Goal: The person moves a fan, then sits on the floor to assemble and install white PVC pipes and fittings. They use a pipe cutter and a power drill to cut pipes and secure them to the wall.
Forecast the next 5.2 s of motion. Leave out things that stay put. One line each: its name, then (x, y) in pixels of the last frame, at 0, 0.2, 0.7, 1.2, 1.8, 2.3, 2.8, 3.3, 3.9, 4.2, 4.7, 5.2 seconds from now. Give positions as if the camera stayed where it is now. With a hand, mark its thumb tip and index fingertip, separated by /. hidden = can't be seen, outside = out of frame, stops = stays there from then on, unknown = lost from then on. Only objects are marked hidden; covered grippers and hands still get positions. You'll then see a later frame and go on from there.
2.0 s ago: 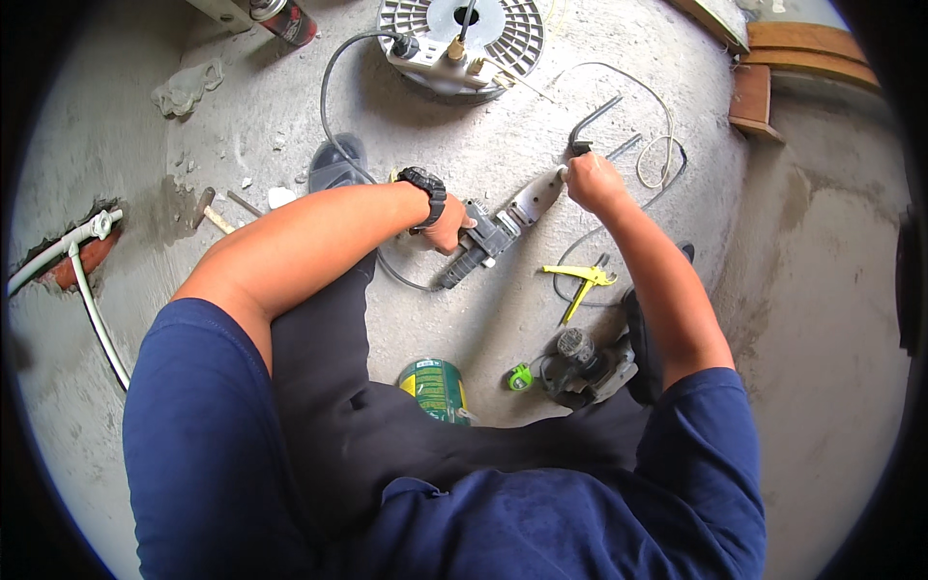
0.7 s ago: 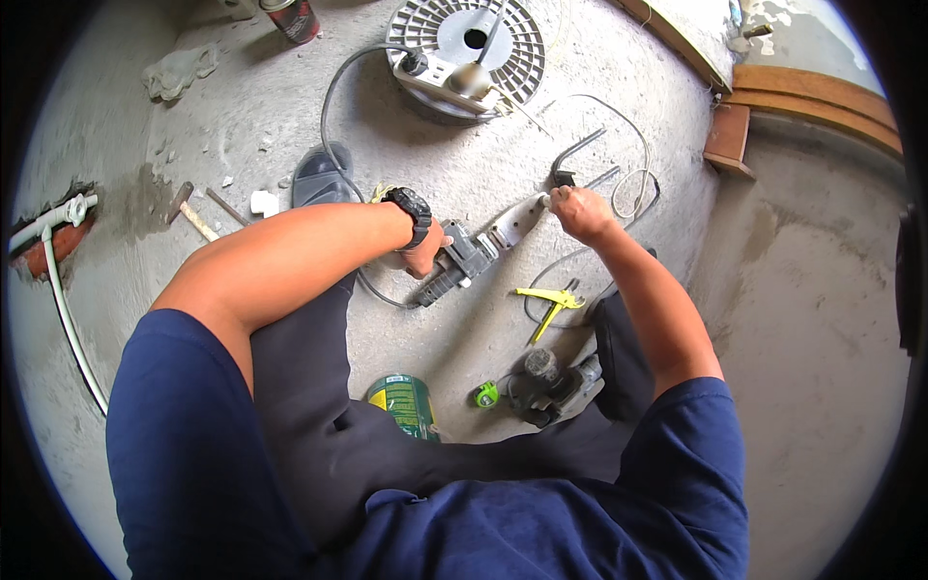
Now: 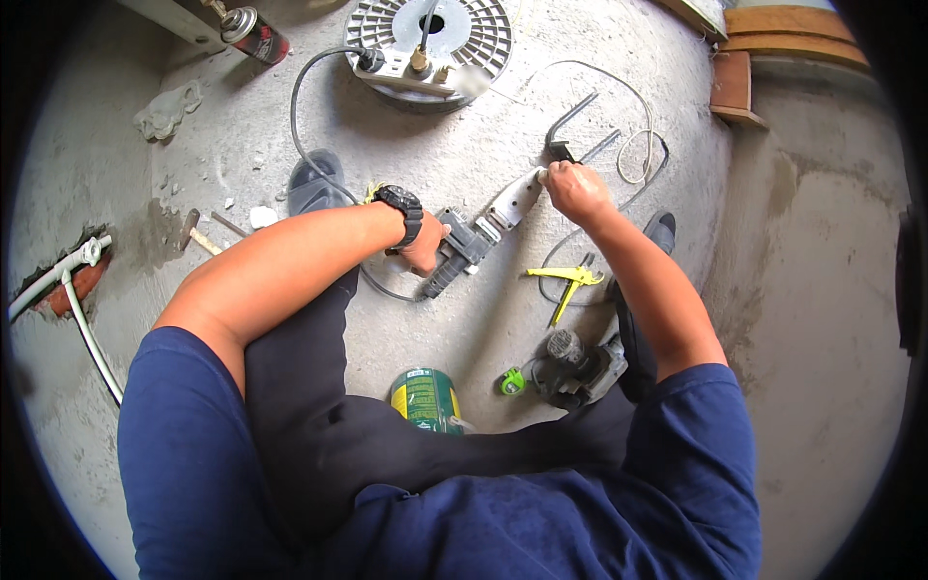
white plastic pipe valve: hidden hidden hidden hidden (420, 270) (429, 272) (432, 273) (433, 272) (432, 275) (431, 274) (432, 274) (438, 263)
left hand: (416, 270)/(443, 225) (416, 266)/(443, 222) (414, 268)/(444, 220) (421, 273)/(447, 222) (427, 278)/(441, 222) (436, 278)/(440, 224) (440, 280)/(425, 263) (441, 277)/(429, 271) (440, 279)/(428, 273) (439, 279)/(427, 273) (443, 280)/(428, 272) (455, 264)/(441, 260)

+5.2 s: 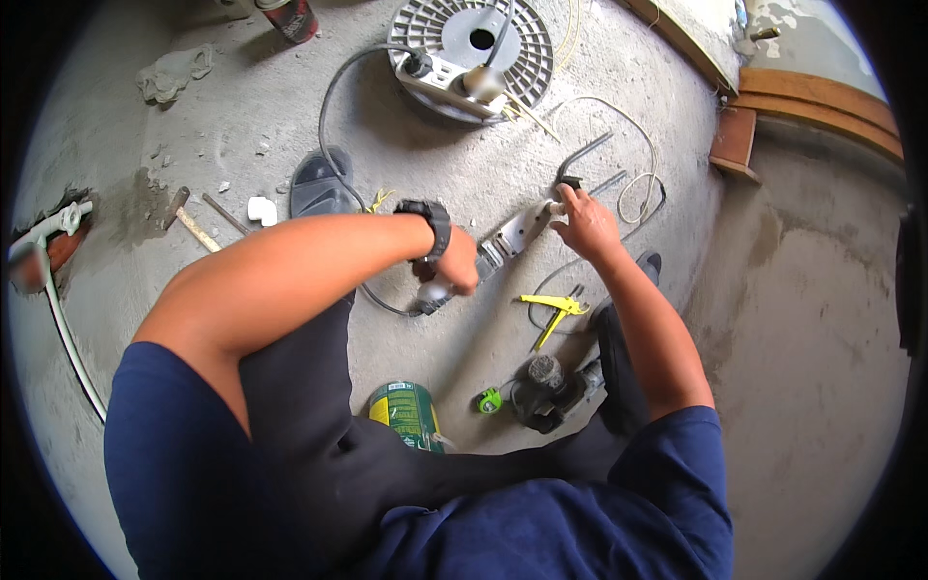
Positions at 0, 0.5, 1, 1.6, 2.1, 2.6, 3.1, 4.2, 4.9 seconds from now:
white plastic pipe valve: (442, 287) (514, 208) (491, 200) (495, 191) (493, 193) (495, 192) (495, 192) (489, 195) (508, 184)
left hand: (460, 290)/(445, 285) (526, 192)/(537, 205) (507, 190)/(505, 200) (508, 189)/(511, 186) (499, 188)/(503, 197) (502, 195)/(509, 197) (501, 196)/(506, 199) (498, 191)/(500, 198) (511, 172)/(531, 179)
right hand: (559, 215)/(565, 205) (563, 214)/(565, 210) (556, 212)/(566, 213) (562, 215)/(566, 208) (558, 215)/(565, 210) (561, 216)/(565, 212) (559, 215)/(566, 214) (559, 212)/(568, 211) (551, 204)/(553, 191)

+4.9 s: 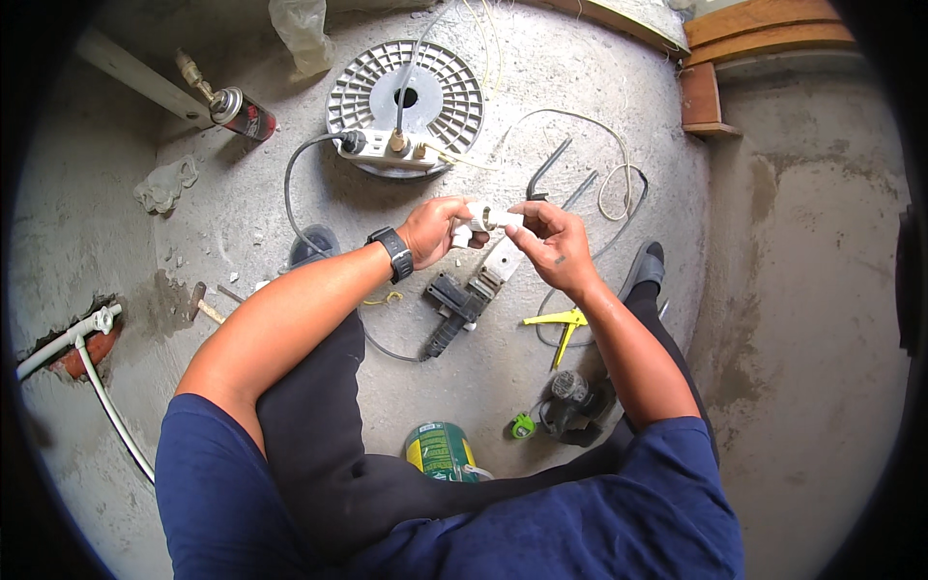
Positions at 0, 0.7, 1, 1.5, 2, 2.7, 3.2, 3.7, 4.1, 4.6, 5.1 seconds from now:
white plastic pipe valve: (470, 222) (478, 219) (545, 336) outside outside outside outside outside outside outside outside
short white pipe piece: (508, 219) (519, 222) (636, 375) outside outside outside outside outside outside outside outside
left hand: (468, 210)/(491, 210) (481, 222)/(498, 203) (553, 386)/(580, 284) outside outside outside outside outside outside outside outside
right hand: (509, 230)/(510, 216) (522, 240)/(527, 218) (631, 399)/(668, 371) outside outside outside unknown

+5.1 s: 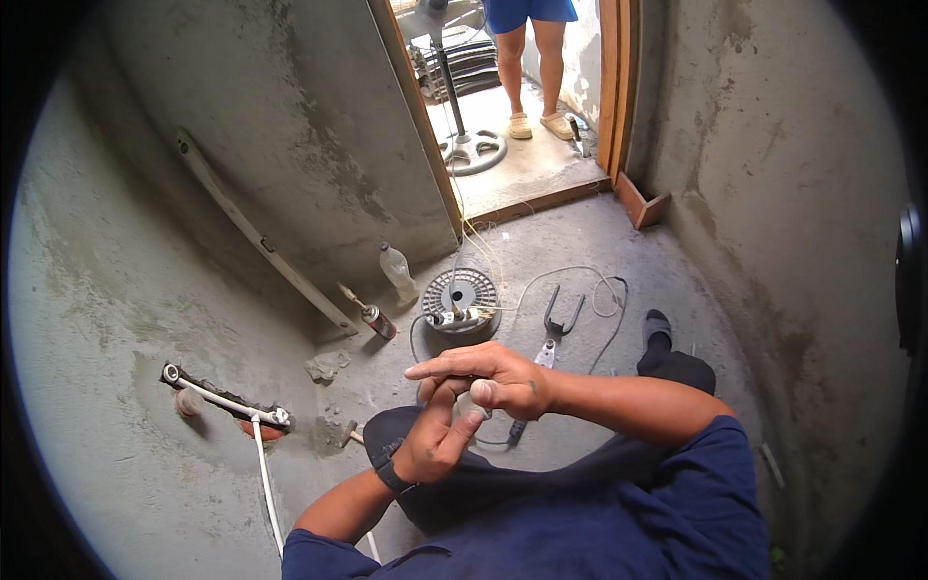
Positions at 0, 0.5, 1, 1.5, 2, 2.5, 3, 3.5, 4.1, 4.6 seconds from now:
white plastic pipe valve: (467, 410) (468, 401) (475, 438) (475, 434) (414, 394) (401, 425) (460, 432) (460, 442) stops
short white pipe piece: (486, 401) (494, 391) (501, 431) (499, 429) (438, 378) (420, 412) (487, 424) (485, 434) stops
left hand: (479, 415)/(481, 383) (480, 415)/(478, 378) (489, 453)/(488, 416) (488, 450)/(488, 409) (432, 413)/(416, 372) (416, 444)/(400, 401) (477, 449)/(469, 407) (475, 456)/(467, 418) stops
right hand: (472, 394)/(411, 369) (505, 339)/(422, 344) (496, 400)/(430, 391) (485, 408)/(429, 384) (446, 348)/(431, 330) (431, 424)/(416, 400) (493, 437)/(480, 410) (491, 444)/(474, 418) stops

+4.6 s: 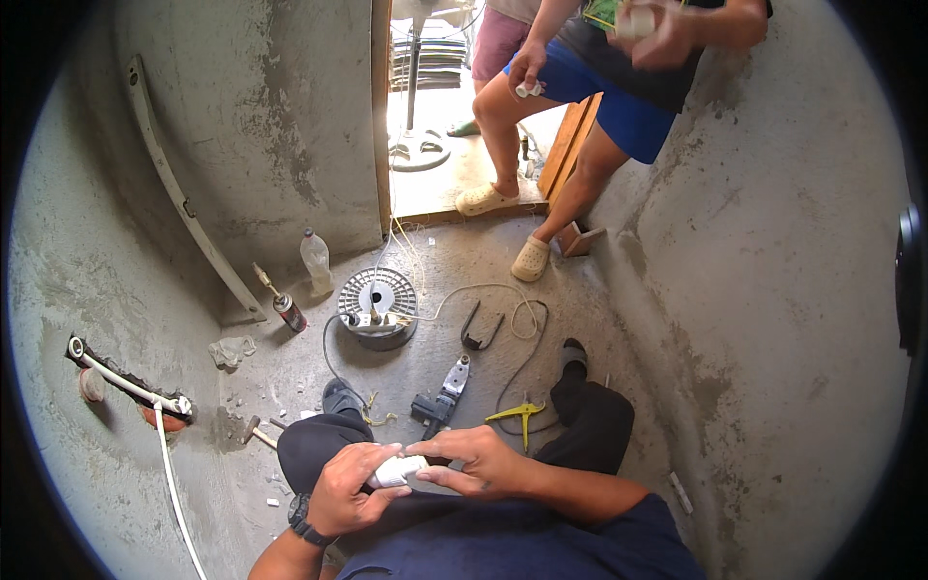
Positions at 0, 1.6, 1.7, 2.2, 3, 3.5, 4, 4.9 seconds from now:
white plastic pipe valve: (390, 471) (393, 475) (392, 468) (397, 469) (393, 477) (395, 480) (393, 480) (296, 501)
short white pipe piece: (416, 465) (419, 467) (418, 460) (423, 461) (421, 468) (421, 476) (420, 474) (292, 480)
left hand: (408, 490)/(398, 449) (414, 493)/(401, 450) (414, 489)/(400, 445) (419, 488)/(407, 443) (412, 485)/(413, 462) (422, 491)/(413, 467) (420, 492)/(410, 463) (275, 486)/(295, 475)
right hand: (423, 477)/(409, 451) (426, 476)/(409, 452) (425, 471)/(409, 446) (431, 472)/(417, 446) (439, 479)/(432, 458) (438, 487)/(428, 466) (469, 396)/(459, 373) unknown

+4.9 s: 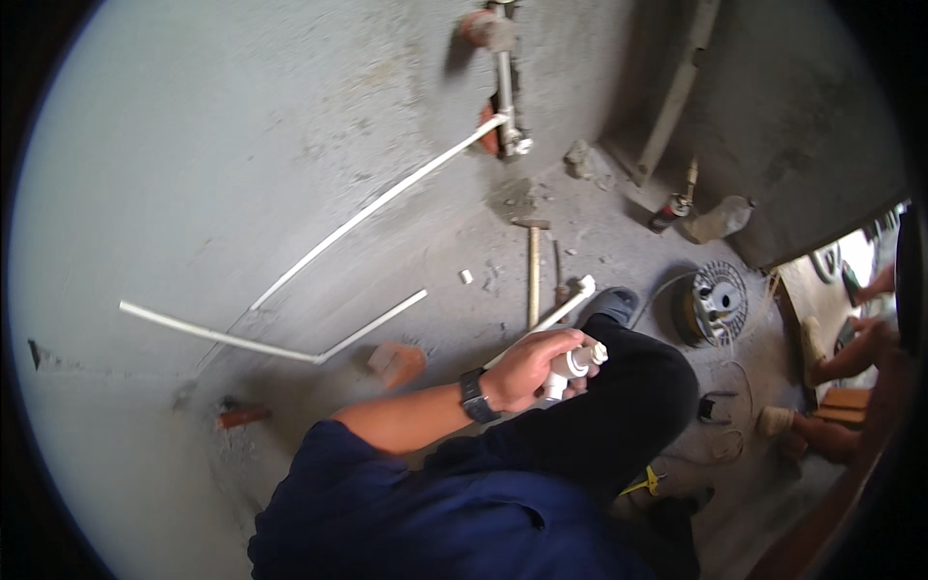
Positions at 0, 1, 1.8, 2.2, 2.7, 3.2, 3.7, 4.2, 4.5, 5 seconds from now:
white plastic pipe valve: (567, 367) (317, 361) (372, 399) (464, 351) (738, 469) (757, 468) (783, 377) (732, 276) (668, 274) (555, 520)
short white pipe piece: (593, 354) (316, 344) (393, 352) (494, 357) (741, 491) (761, 477) hidden hidden hidden hidden
left hand: (574, 337)/(598, 352) (311, 352)/(318, 350) (391, 391)/(380, 400) (479, 364)/(491, 356) (722, 490)/(753, 469) (739, 467)/(774, 461) (779, 372)/(792, 357) (731, 293)/(742, 265) (673, 335)/(676, 310) (532, 566)/(582, 546)

